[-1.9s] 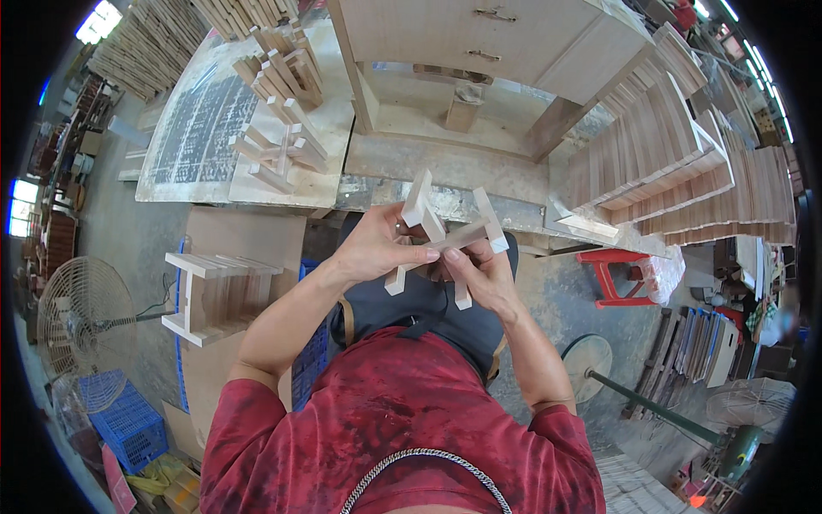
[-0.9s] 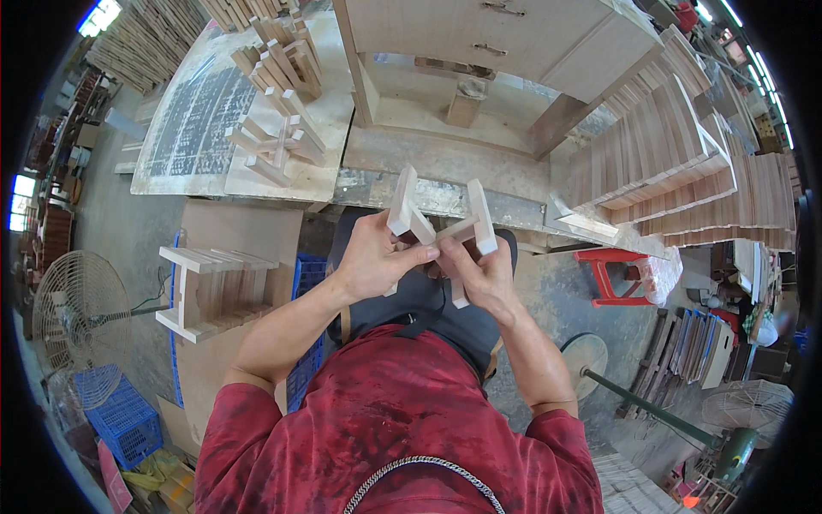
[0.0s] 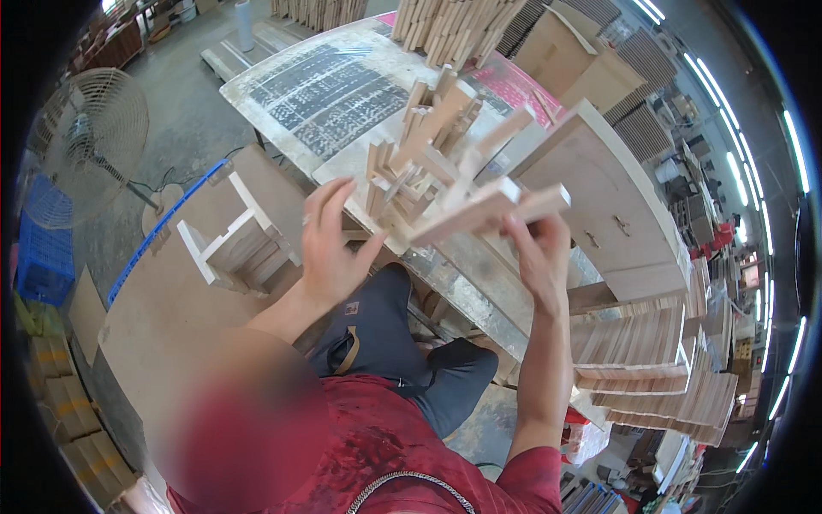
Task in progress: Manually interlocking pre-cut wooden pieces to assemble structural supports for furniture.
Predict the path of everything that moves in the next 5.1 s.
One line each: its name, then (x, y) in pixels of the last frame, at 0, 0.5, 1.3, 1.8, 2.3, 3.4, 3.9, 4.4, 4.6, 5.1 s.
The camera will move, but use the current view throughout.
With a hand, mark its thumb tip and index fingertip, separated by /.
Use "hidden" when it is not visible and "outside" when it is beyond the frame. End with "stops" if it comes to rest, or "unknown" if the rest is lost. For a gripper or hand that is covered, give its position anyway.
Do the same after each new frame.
cross-shaped wooden support: (465, 180) (406, 172) (387, 181) stops
H-shaped wooden piece: (226, 234) (226, 234) (226, 234) (226, 234) (221, 242) (469, 351) (465, 333) (466, 341) (467, 341) (472, 351)
H-shaped wooden piece: hidden hidden hidden (690, 358) (686, 373) (465, 339) (457, 329) (457, 333) (458, 335) (458, 341)
left hand: (385, 233)/(358, 191) (383, 215)/(371, 193) (371, 224)/(358, 192) (222, 250)/(209, 214) (212, 259)/(204, 247) (453, 354)/(448, 348) (449, 335)/(443, 338) (449, 343)/(440, 342) (450, 341)/(441, 341) (455, 358)/(460, 330)
right hand: (501, 212)/(501, 202) (438, 177)/(436, 174) (454, 266)/(460, 257) (677, 361)/(682, 350) (655, 398)/(666, 389) (457, 365)/(465, 349) (453, 355)/(456, 339) (450, 361)/(453, 346) (455, 359)/(457, 342) (458, 365)/(459, 349)

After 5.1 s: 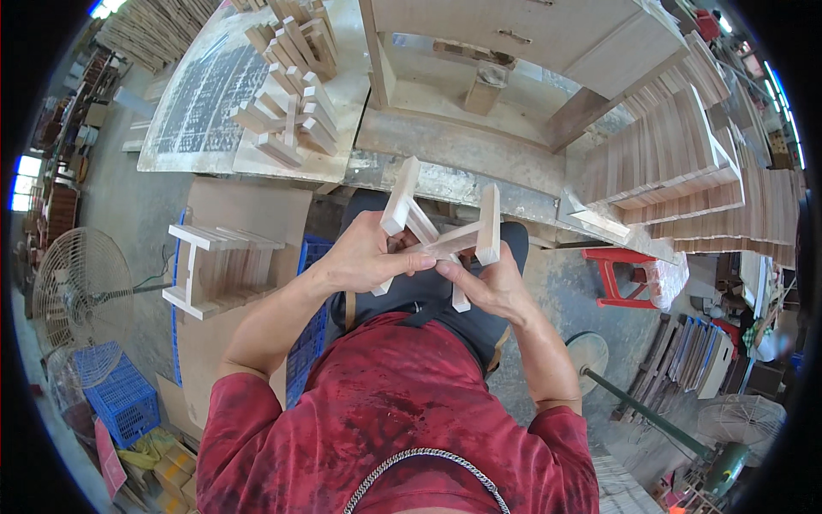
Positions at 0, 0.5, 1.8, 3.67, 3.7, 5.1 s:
H-shaped wooden piece: (444, 245) (458, 251) (392, 196) (316, 109) (318, 103) (289, 116)
H-shaped wooden piece: (430, 239) (436, 245) (402, 197) (316, 109) (318, 103) (289, 116)
left hand: (431, 261)/(429, 225) (444, 274)/(442, 251) (369, 224)/(373, 200) (328, 146)/(289, 137) (332, 145)/(295, 136) (207, 286)/(199, 287)
right hand: (443, 267)/(439, 247) (450, 275)/(451, 249) (463, 192)/(454, 152) (342, 74)/(356, 81) (345, 75)/(357, 79) (574, 239)/(585, 218)

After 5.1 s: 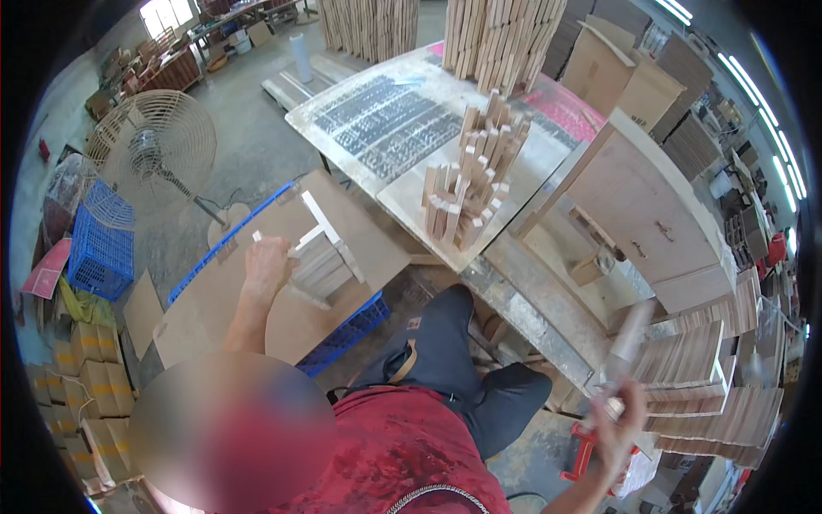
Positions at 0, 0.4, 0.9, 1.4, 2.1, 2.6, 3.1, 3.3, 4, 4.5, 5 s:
H-shaped wooden piece: (302, 243) (412, 291) (517, 360) (515, 347) (531, 359) (521, 347) (509, 338) (513, 337) (508, 150) (478, 172) (471, 179)
H-shaped wooden piece: (619, 373) (507, 326) (515, 349) (509, 342) (520, 350) (511, 344) (499, 334) (503, 326) (505, 148) (477, 171) (468, 180)
left hand: (297, 258)/(289, 251) (388, 318)/(390, 296) (498, 366)/(499, 352) (502, 352)/(490, 351) (510, 365)/(525, 336) (507, 352)/(513, 332) (492, 347)/(498, 330) (497, 347)/(503, 325) (455, 240)/(423, 197) (469, 240)/(448, 203) (472, 236)/(446, 204)
right hand: (599, 404)/(613, 393) (502, 354)/(509, 343) (505, 376)/(510, 363) (503, 365)/(508, 354) (520, 364)/(520, 362) (515, 354)/(514, 347) (501, 347)/(513, 336) (508, 347)/(511, 339) (566, 176)/(570, 159) (525, 176)/(525, 164) (515, 190)/(516, 176)

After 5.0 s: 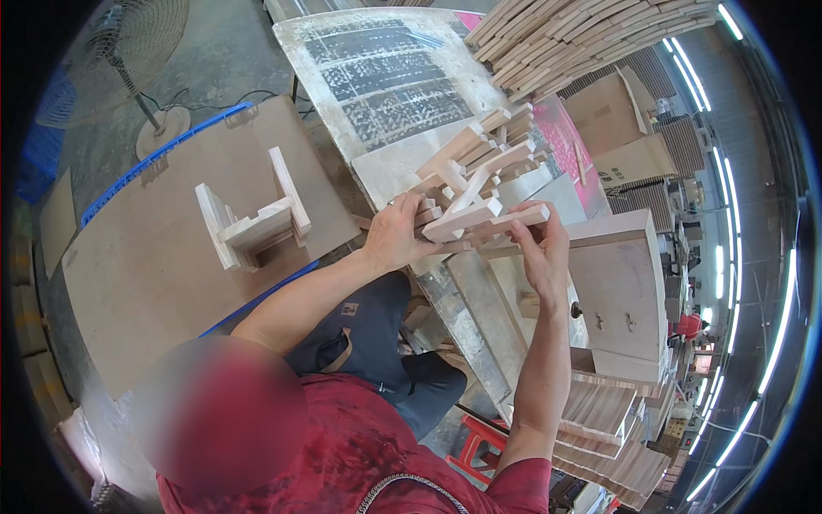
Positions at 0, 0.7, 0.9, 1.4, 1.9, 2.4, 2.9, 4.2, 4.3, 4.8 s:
H-shaped wooden piece: (473, 193) (472, 187) (468, 196) (475, 205) (477, 198) (496, 207) (479, 209) (461, 212) (461, 216) (458, 217)
H-shaped wooden piece: (467, 190) (472, 187) (468, 196) (475, 205) (477, 198) (496, 204) (479, 209) (463, 214) (464, 218) (460, 221)
left hand: (441, 241)/(425, 199) (439, 242)/(422, 202) (432, 240)/(421, 202) (433, 246)/(419, 201) (437, 248)/(420, 207) (435, 247)/(426, 200) (434, 251)/(423, 199) (412, 195)/(407, 185) (421, 216)/(407, 180) (441, 263)/(419, 199)
right hand: (515, 223)/(520, 208) (524, 206)/(525, 190) (522, 216)/(523, 200) (531, 218)/(533, 202) (531, 213)/(531, 199) (545, 215)/(547, 198) (527, 218)/(528, 208) (510, 221)/(515, 224) (511, 220)/(512, 227) (510, 219)/(509, 234)

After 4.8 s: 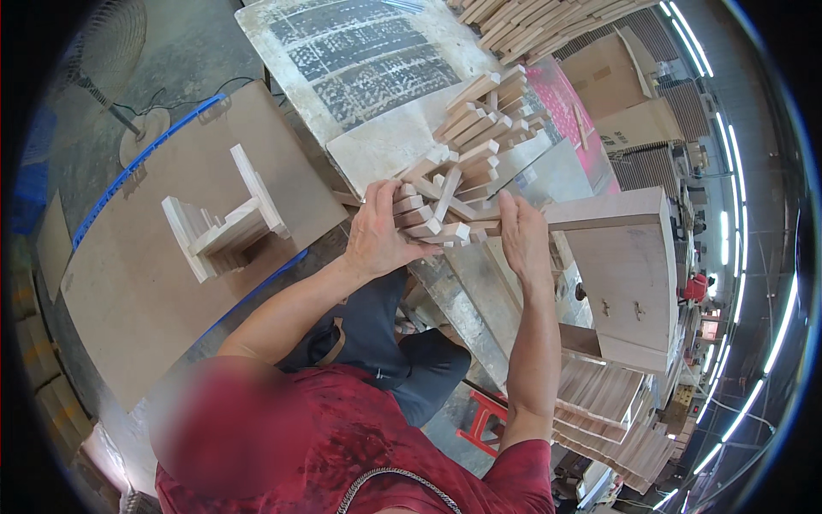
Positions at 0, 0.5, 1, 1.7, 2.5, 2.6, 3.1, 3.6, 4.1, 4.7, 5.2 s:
H-shaped wooden piece: (446, 197) (443, 197) (452, 190) (445, 193) (443, 191) (441, 191) (434, 187) (428, 187) hidden hidden hidden
H-shaped wooden piece: (448, 200) (443, 197) (452, 190) (445, 193) (441, 195) (439, 195) (434, 188) (426, 189) hidden hidden hidden
nested stack of wooden cross supports: (439, 208) (434, 204) (447, 203) (441, 207) (453, 205) (453, 206) (456, 201) (452, 199) outside outside (506, 7)
left hand: (431, 247)/(400, 180) (430, 242)/(404, 180) (420, 239)/(403, 181) (419, 237)/(402, 181) (414, 236)/(396, 185) (414, 235)/(396, 185) (408, 234)/(393, 177) (399, 233)/(384, 177) (360, 19)/outside (401, 8)/outside outside
right hand: (504, 196)/(505, 211) (439, 184)/(447, 212) (415, 200)/(422, 204) (442, 171)/(450, 195) (457, 253)/(494, 201) (448, 251)/(488, 202) (417, 239)/(481, 207) (408, 239)/(461, 215) (469, 162)/(500, 160) (475, 155)/(500, 130) (463, 153)/(497, 142)

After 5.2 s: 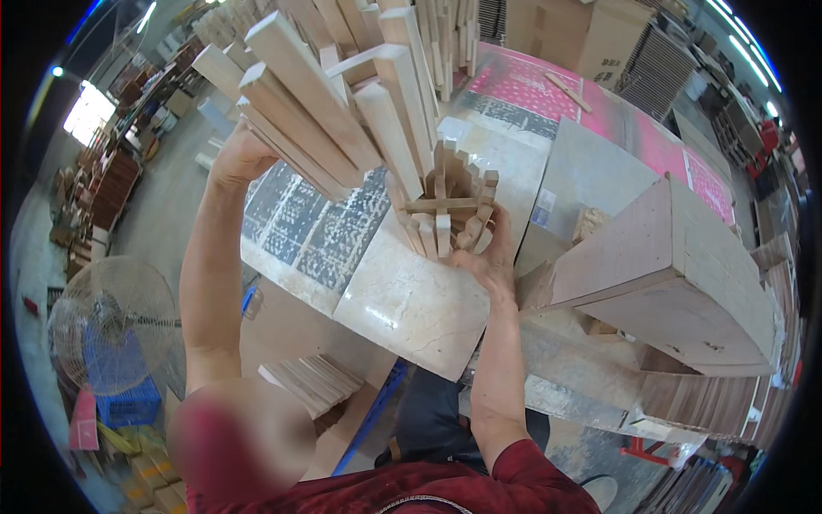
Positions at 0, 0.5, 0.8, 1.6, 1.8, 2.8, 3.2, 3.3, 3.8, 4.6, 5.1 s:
nested stack of wooden cross supports: (337, 103) (381, 124) (407, 162) (428, 176) (434, 168) (396, 174) (403, 173) (406, 173) (362, 157) (368, 135) (368, 135)
H-shaped wooden piece: hidden hidden hidden hidden hidden hidden hidden hidden (751, 404) (756, 401) (762, 379)
left hand: (287, 147)/(298, 98) (318, 154)/(343, 118) (348, 190)/(370, 150) (368, 191)/(388, 145) (375, 187)/(393, 143) (340, 183)/(362, 160) (326, 196)/(354, 168) (325, 198)/(352, 168) (312, 207)/(334, 178) (309, 354)/(276, 330) (276, 409)/(240, 389)
right hand: (454, 246)/(484, 203) (442, 267)/(475, 225) (442, 269)/(476, 226) (440, 272)/(474, 226) (439, 271)/(474, 225) (436, 274)/(478, 219) (439, 230)/(474, 170) (437, 232)/(473, 171) (408, 219)/(457, 179) (750, 428)/(766, 402) (752, 399)/(759, 387)

